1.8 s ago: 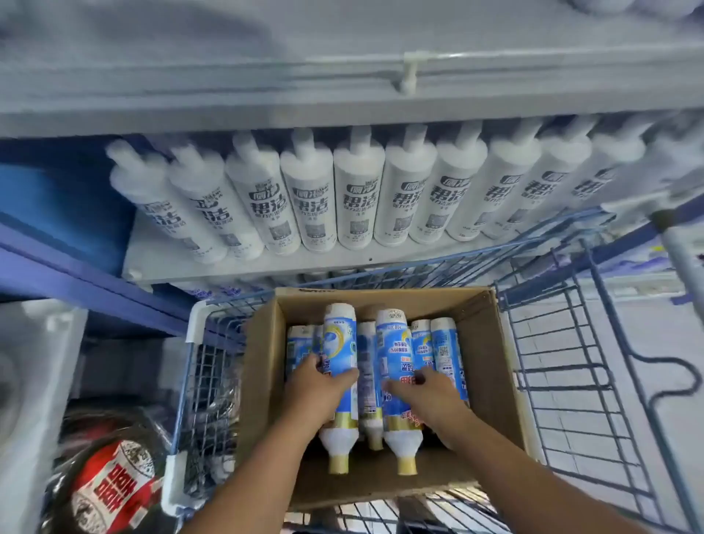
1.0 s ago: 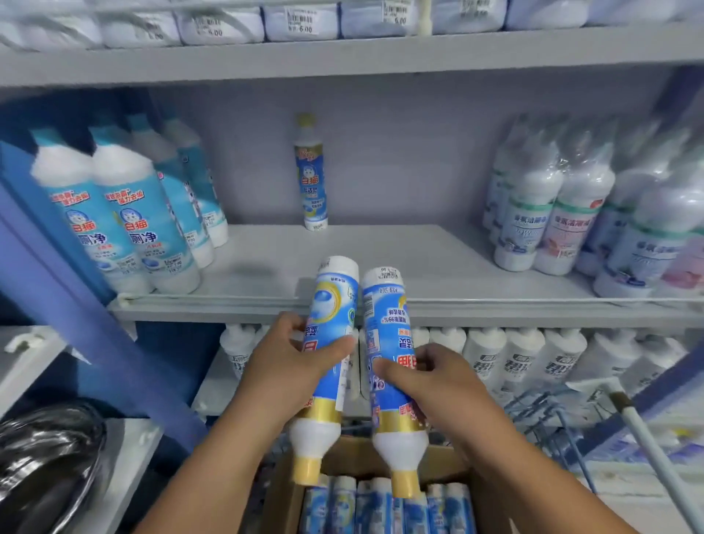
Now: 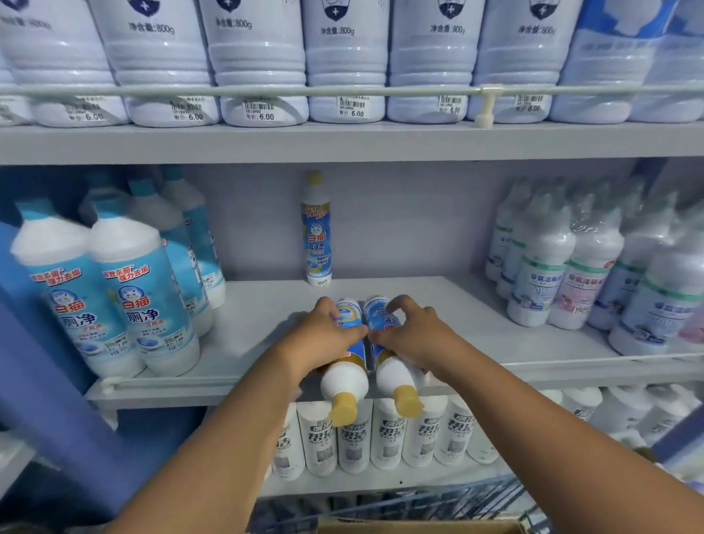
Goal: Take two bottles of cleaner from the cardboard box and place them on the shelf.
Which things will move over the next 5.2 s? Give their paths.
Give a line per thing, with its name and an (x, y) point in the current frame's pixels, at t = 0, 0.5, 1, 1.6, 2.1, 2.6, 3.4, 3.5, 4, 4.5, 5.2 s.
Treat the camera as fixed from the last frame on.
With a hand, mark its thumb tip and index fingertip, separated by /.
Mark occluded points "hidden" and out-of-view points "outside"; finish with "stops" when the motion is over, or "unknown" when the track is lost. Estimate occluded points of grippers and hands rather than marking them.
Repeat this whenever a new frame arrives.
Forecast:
blue-label cleaner bottle with gold cap: (347, 352) (351, 352) (347, 292) (351, 283) (349, 279) (350, 277) (345, 252) (344, 250) (341, 239) (345, 234) (345, 234)
blue-label cleaner bottle with gold cap: (389, 349) (391, 347) (390, 284) (389, 277) (388, 279) (390, 277) (378, 252) (378, 249) (373, 239) (374, 233) (374, 231)
left hand: (362, 326)/(342, 317) (340, 385)/(363, 338) (362, 283)/(355, 258) (355, 333)/(353, 295) (353, 328)/(345, 302) (358, 320)/(343, 299) (352, 283)/(343, 279) (351, 279)/(343, 278) (345, 264)/(337, 269) (343, 263)/(336, 267) (329, 269)/(314, 260)
right hand: (366, 331)/(384, 310) (388, 383)/(377, 335) (380, 287)/(382, 255) (374, 320)/(389, 287) (376, 328)/(389, 302) (374, 326)/(390, 306) (368, 295)/(378, 282) (368, 293)/(377, 281) (364, 277)/(373, 266) (364, 270)/(374, 262) (369, 268)/(377, 261)

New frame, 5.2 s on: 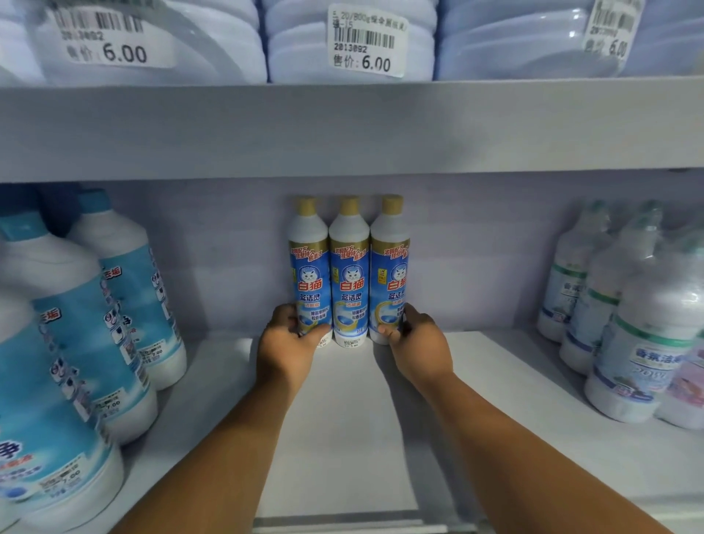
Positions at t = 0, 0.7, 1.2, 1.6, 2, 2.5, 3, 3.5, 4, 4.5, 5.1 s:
left hand: (328, 326)/(309, 314) (325, 326)/(313, 315) (321, 330)/(313, 315) (323, 333)/(315, 324) (330, 389)/(305, 347) outside outside outside outside outside outside
right hand: (383, 323)/(393, 312) (379, 321)/(395, 312) (374, 325)/(390, 316) (372, 334)/(393, 323) (412, 406)/(437, 373) outside outside outside outside outside outside

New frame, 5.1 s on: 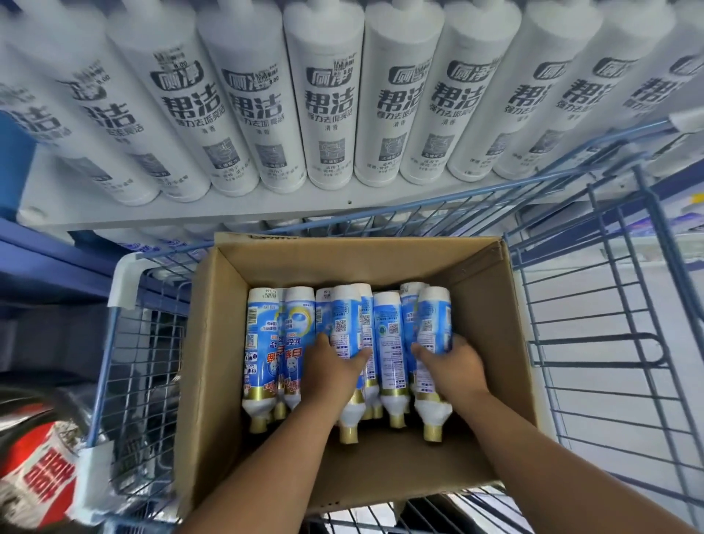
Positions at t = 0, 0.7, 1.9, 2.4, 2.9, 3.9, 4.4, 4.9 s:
blue-label cleaner bottle with gold cap: (348, 361) (175, 285) hidden outside hidden hidden hidden hidden
blue-label cleaner bottle with gold cap: (433, 361) (387, 274) outside outside hidden hidden hidden outside
left hand: (376, 348)/(344, 342) (260, 214)/(200, 218) unknown
right hand: (414, 346)/(432, 342) (340, 218)/(392, 203) unknown

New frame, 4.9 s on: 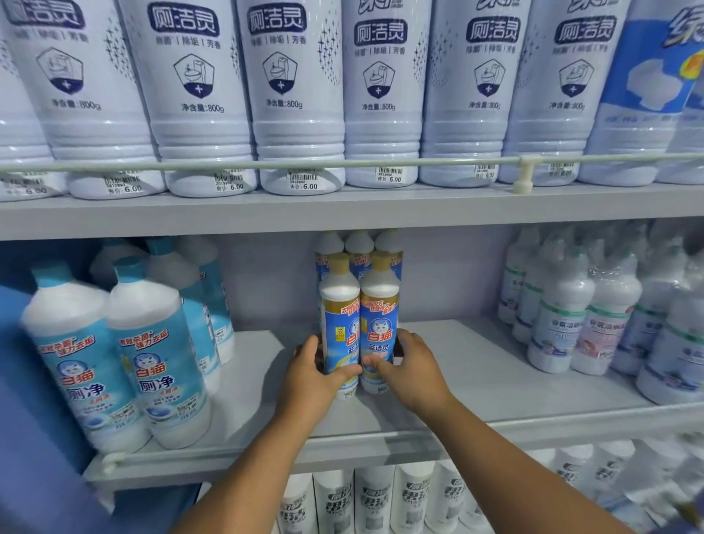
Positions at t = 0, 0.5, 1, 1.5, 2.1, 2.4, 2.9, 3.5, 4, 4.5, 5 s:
blue-label cleaner bottle with gold cap: (341, 328) (334, 318) (333, 302) (330, 294) (330, 292) (327, 280) stops
blue-label cleaner bottle with gold cap: (378, 325) (372, 316) (367, 300) (362, 293) (362, 291) stops
left hand: (363, 369)/(339, 346) (352, 364)/(330, 345) (341, 344)/(330, 334) (334, 331)/(327, 322) (332, 336)/(325, 330) (349, 366)/(331, 344) (421, 527)/(391, 465) outside outside outside outside
right hand: (365, 355)/(378, 333) (359, 363)/(373, 339) (354, 345)/(369, 329) (352, 335)/(364, 322) (357, 339)/(368, 325) (383, 372)/(397, 369) (459, 522)/(454, 451) outside outside outside outside

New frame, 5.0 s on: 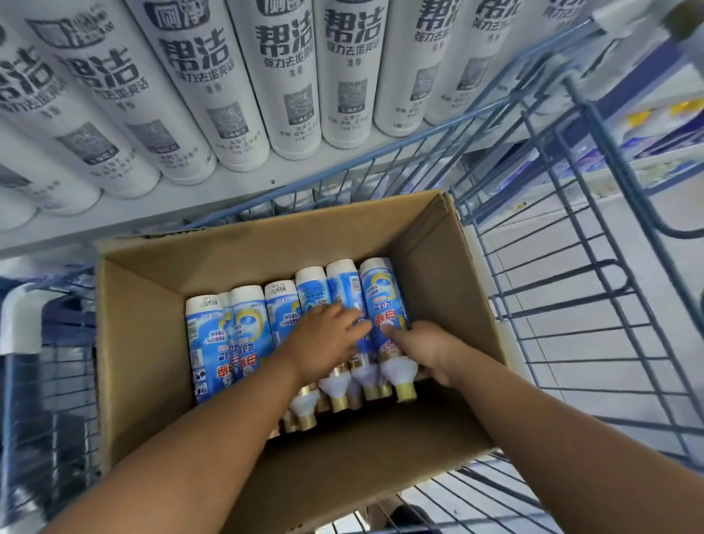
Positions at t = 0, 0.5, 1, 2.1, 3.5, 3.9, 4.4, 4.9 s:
blue-label cleaner bottle with gold cap: (388, 326) (408, 341) (414, 331) hidden hidden hidden hidden hidden
left hand: (351, 357)/(361, 333) (369, 399)/(390, 364) (365, 289)/(360, 264) unknown
right hand: (380, 326)/(385, 338) (404, 334)/(406, 350) (419, 310)/(408, 328) unknown

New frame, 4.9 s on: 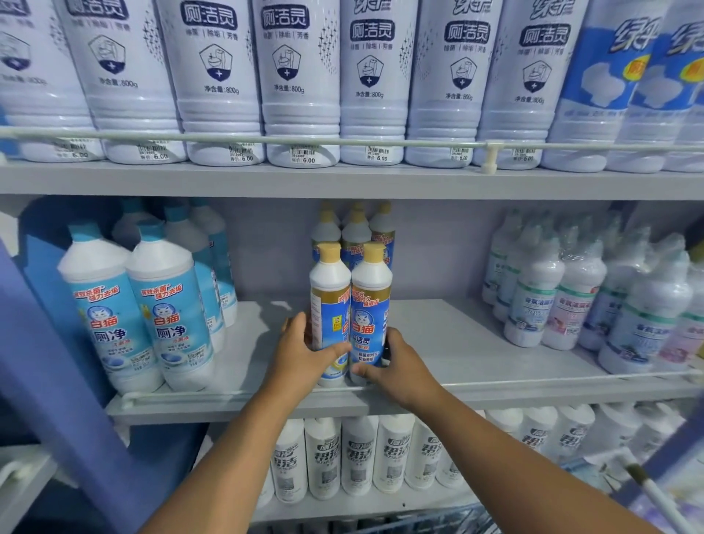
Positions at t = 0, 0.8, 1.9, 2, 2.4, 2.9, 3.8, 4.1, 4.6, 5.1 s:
blue-label cleaner bottle with gold cap: (330, 316) (367, 308) (361, 282) (360, 281) (360, 281) (373, 285) (393, 283) stops
blue-label cleaner bottle with gold cap: (370, 316) (408, 310) (394, 268) (393, 266) (388, 263) (386, 249) stops
left hand: (351, 348)/(327, 321) (373, 347)/(358, 327) (363, 319)/(353, 306) (361, 319)/(352, 307) (358, 321)/(351, 307) (372, 323)/(362, 311) (341, 337)/(322, 306) (341, 338)/(322, 308) (344, 338)/(326, 311) (369, 375)/(350, 338)
right hand: (353, 367)/(369, 335) (392, 357)/(404, 333) (386, 307)/(391, 291) (385, 305)/(389, 290) (379, 303)/(384, 290) (373, 323)/(377, 310) (384, 320)/(394, 306) (387, 318)/(393, 303) (388, 330)/(402, 319) (398, 388)/(414, 348)

